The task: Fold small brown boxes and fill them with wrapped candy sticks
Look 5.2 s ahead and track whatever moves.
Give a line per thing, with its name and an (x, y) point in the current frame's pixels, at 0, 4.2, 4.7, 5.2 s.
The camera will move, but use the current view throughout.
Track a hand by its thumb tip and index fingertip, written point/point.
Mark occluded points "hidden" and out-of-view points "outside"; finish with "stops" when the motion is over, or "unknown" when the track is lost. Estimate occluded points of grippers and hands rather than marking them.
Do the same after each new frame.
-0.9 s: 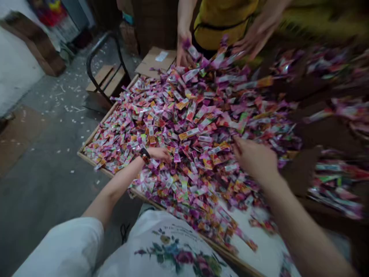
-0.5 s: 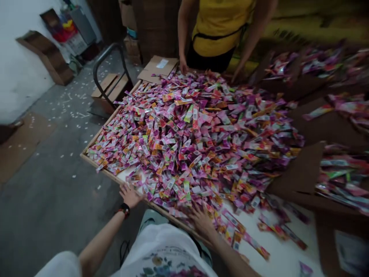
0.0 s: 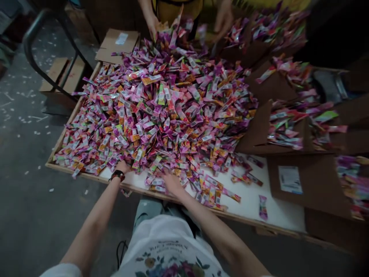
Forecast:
pile of wrapped candy sticks: (159, 115) (130, 113) (135, 116) (150, 125)
right hand: (164, 177)/(159, 173) (108, 68)/(110, 70) unknown

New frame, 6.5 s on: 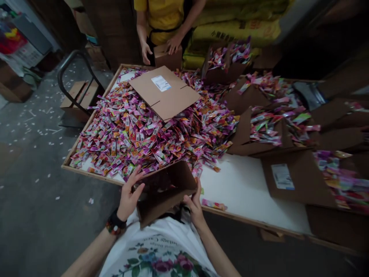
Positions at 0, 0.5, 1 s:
small brown cardboard box: (166, 192) (156, 178) (158, 177)
left hand: (144, 182)/(142, 169) (145, 170)/(143, 161) (159, 199)/(163, 167)
right hand: (186, 195)/(195, 178) (175, 195)/(176, 191) (169, 182)/(163, 174)

